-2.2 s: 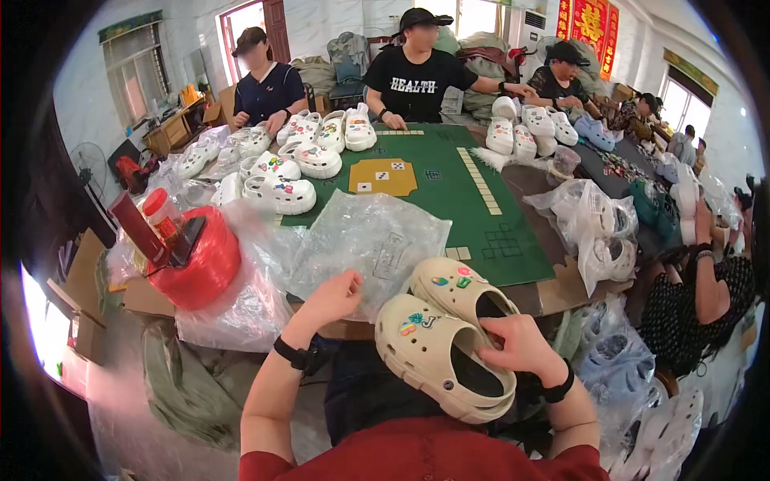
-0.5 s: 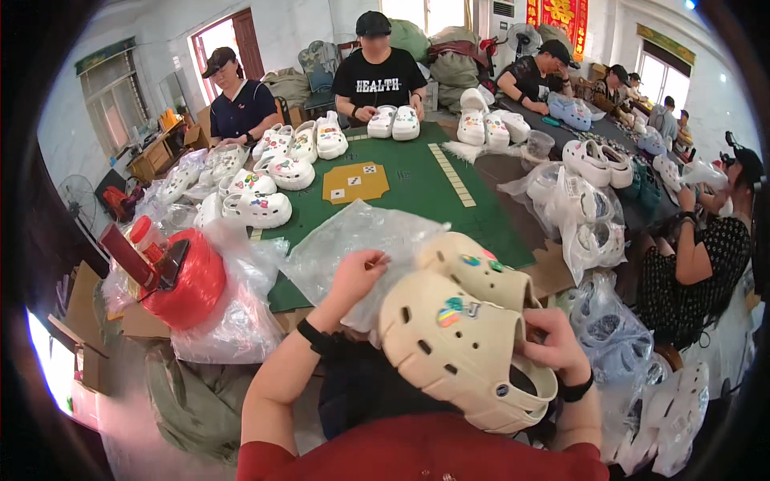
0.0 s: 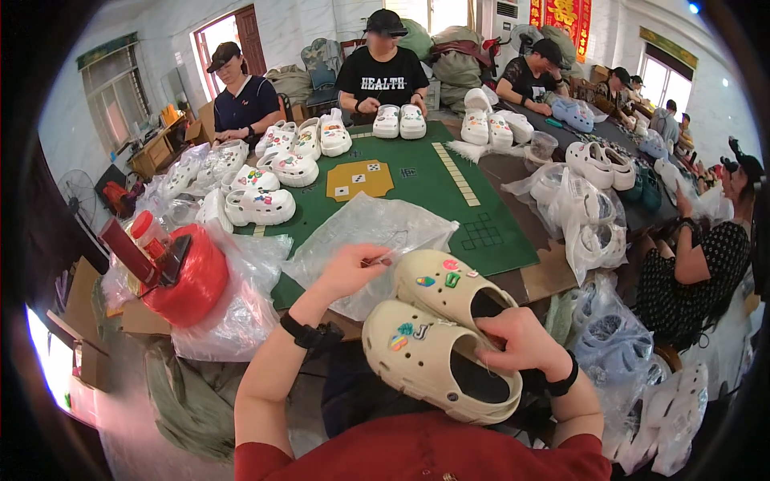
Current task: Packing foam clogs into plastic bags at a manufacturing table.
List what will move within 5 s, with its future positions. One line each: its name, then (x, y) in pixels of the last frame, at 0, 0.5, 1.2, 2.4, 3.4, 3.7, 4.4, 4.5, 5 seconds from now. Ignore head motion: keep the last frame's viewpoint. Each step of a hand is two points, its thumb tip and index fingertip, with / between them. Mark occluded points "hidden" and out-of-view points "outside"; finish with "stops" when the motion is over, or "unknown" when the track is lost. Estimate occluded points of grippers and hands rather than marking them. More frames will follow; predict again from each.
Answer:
pair of beige clogs with charms: (443, 334) (442, 336) (437, 329) (472, 294) (389, 336) (401, 316) (395, 308) (395, 308) (382, 293)
clear plastic bag: (371, 244) (372, 242) (382, 230) (371, 232) (365, 235) (363, 236) (358, 238) (358, 237) (339, 241)
left hand: (381, 268)/(389, 251) (391, 271)/(404, 255) (396, 276)/(414, 258) (380, 285)/(374, 273) (360, 292)/(344, 258) (344, 297)/(335, 269) (327, 311)/(331, 284) (326, 310)/(329, 289) (329, 319)/(333, 298)
right hand: (480, 352)/(476, 331) (477, 346)/(481, 329) (470, 335)/(478, 323) (499, 286)/(487, 282) (430, 331)/(429, 322) (436, 315)/(445, 310) (423, 318)/(436, 312) (422, 316)/(434, 311) (399, 298)/(410, 292)

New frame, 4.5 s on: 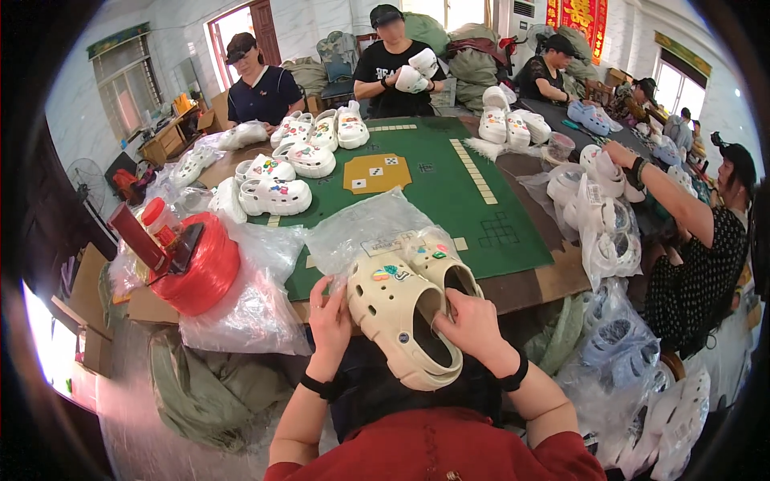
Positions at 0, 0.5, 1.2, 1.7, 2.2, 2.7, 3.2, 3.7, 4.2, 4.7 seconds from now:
pair of beige clogs with charms: (411, 303) (399, 287) (398, 277) (404, 266) (403, 254) (406, 250) (403, 235) stops
clear plastic bag: (375, 231) (356, 233) (371, 228) (395, 228) (403, 231) (405, 242) (404, 243) (403, 250) stops
left hand: (340, 303)/(345, 282) (343, 313)/(349, 292) (372, 307)/(342, 275) (360, 269)/(351, 256) (343, 259)/(351, 259) (394, 314)/(367, 265) (359, 287)/(347, 272) (349, 305)/(335, 283) (380, 285)/(379, 256) (424, 302)/(430, 287)
right hand: (438, 313)/(450, 308) (415, 294)/(427, 288) (448, 249)/(449, 244) (452, 264)/(456, 246) (440, 274)/(458, 269) (447, 291)/(463, 262) (465, 281)/(474, 265) (484, 285)/(481, 286) (458, 289)/(474, 262) (460, 293)/(458, 287)

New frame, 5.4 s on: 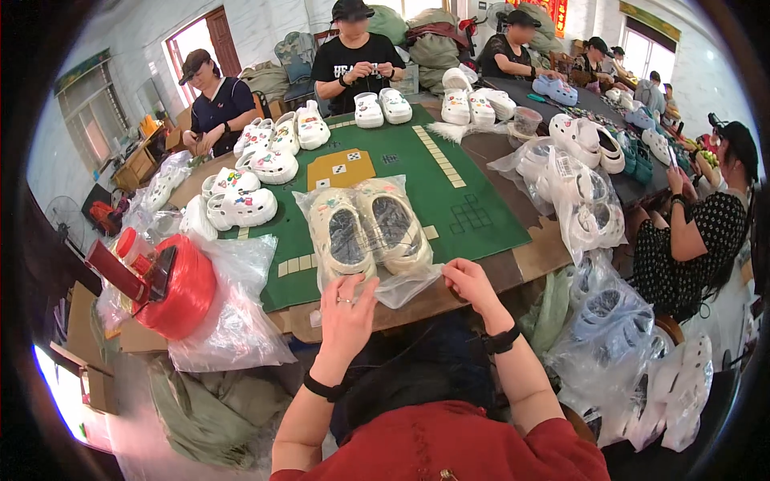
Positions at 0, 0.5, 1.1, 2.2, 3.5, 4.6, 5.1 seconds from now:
pair of beige clogs with charms: (368, 231) (368, 231) (368, 231) (366, 235) (364, 235) (450, 263) (666, 296)
clear plastic bag: (371, 243) (369, 250) (369, 252) (369, 248) (363, 243) (445, 274) (661, 303)
left hand: (373, 301)/(377, 285) (455, 290)/(458, 275) (446, 290)/(449, 280) (337, 321)/(337, 314) (327, 293)/(325, 272) (298, 287)/(308, 271) (310, 288)/(318, 273)
right hand: (445, 266)/(445, 275) (460, 273)/(463, 281) (458, 276)/(461, 284) (461, 273)/(464, 281) (352, 295)/(362, 249) (441, 330)/(456, 283) (658, 312)/(685, 310)

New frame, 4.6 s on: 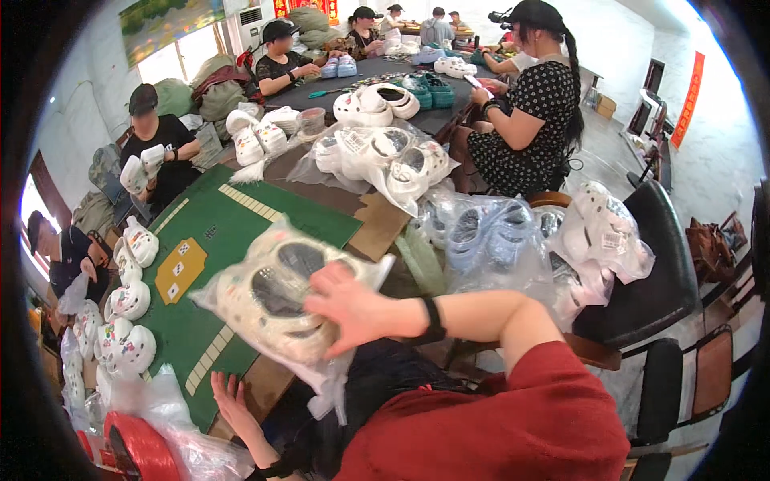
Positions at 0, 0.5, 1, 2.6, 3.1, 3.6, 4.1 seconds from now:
pair of beige clogs with charms: (292, 295) (524, 183) (537, 204) (526, 206) stops
clear plastic bag: (295, 307) (524, 192) (535, 213) (524, 210) stops
left hand: (212, 393)/(211, 373) (221, 387)/(219, 370) (226, 385)/(223, 371) (243, 386)/(230, 374) (249, 386)/(235, 374) (243, 389)/(228, 377) (250, 388)/(234, 377)
right hand: (332, 352)/(313, 307) (524, 201)/(553, 180) (533, 225)/(557, 220) (348, 284)/(357, 263) (342, 227)/(349, 214) (329, 277)/(334, 264) (334, 213)/(341, 182)

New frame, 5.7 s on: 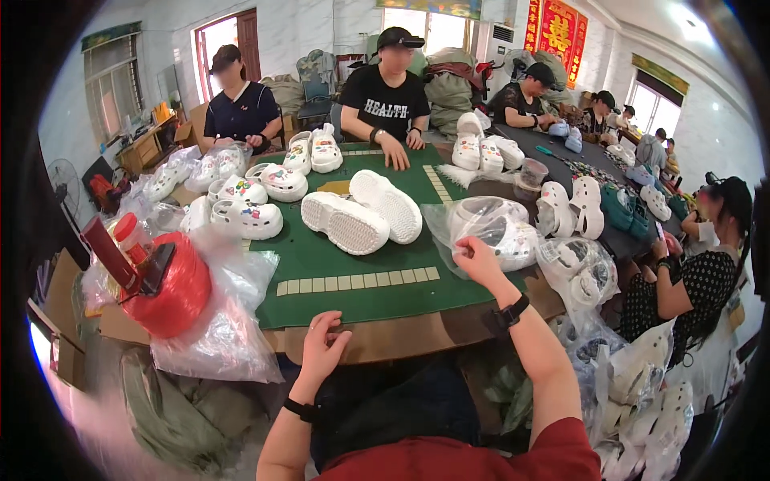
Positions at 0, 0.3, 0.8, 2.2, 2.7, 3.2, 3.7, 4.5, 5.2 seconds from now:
bagged pair of white clogs: (491, 233) (491, 232) (491, 234) (432, 297) (381, 276) (377, 288) (375, 294) (382, 288) (389, 288)
left hand: (347, 336)/(340, 316) (349, 334)/(342, 315) (349, 335)/(342, 316) (395, 358)/(376, 306) (346, 337)/(332, 306) (322, 362)/(325, 338) (337, 363)/(337, 350) (343, 345)/(321, 303) (344, 361)/(316, 324)
right hand: (454, 255)/(459, 247) (446, 251)/(457, 232) (402, 246)/(412, 228) (456, 337)/(466, 338) (404, 304)/(409, 301) (467, 335)/(469, 337) (441, 343)/(448, 316) (381, 357)/(384, 310) (564, 222)/(591, 219)

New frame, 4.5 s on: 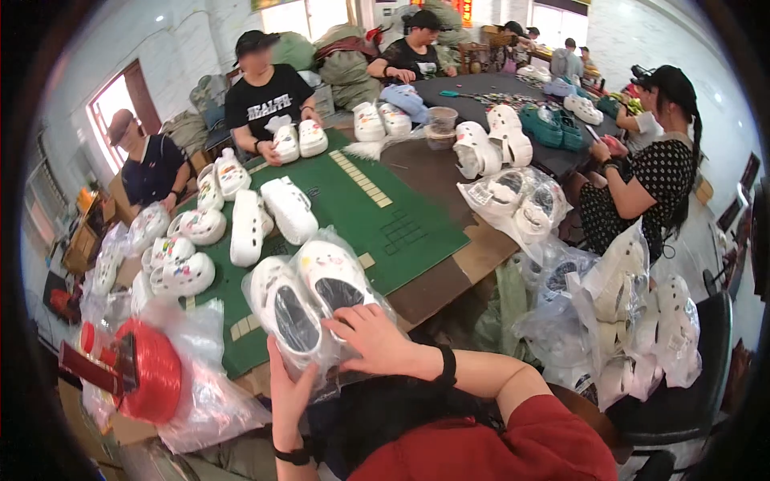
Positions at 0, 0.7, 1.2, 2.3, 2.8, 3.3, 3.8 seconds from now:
pair of white clogs: (493, 143) (491, 141) (491, 141) (486, 144) (413, 130) (203, 336) (233, 367)
left hand: (307, 367)/(271, 335) (315, 381)/(278, 354) (313, 388)/(275, 361) (315, 390)/(280, 363) (316, 375)/(277, 340) (215, 423)/(223, 351) (212, 420)/(226, 384)
right hand: (345, 366)/(326, 321) (488, 161)/(516, 148) (468, 172)/(496, 154) (508, 138)/(513, 140) (451, 124)/(441, 125) (259, 345)/(241, 317) (291, 375)/(284, 339)

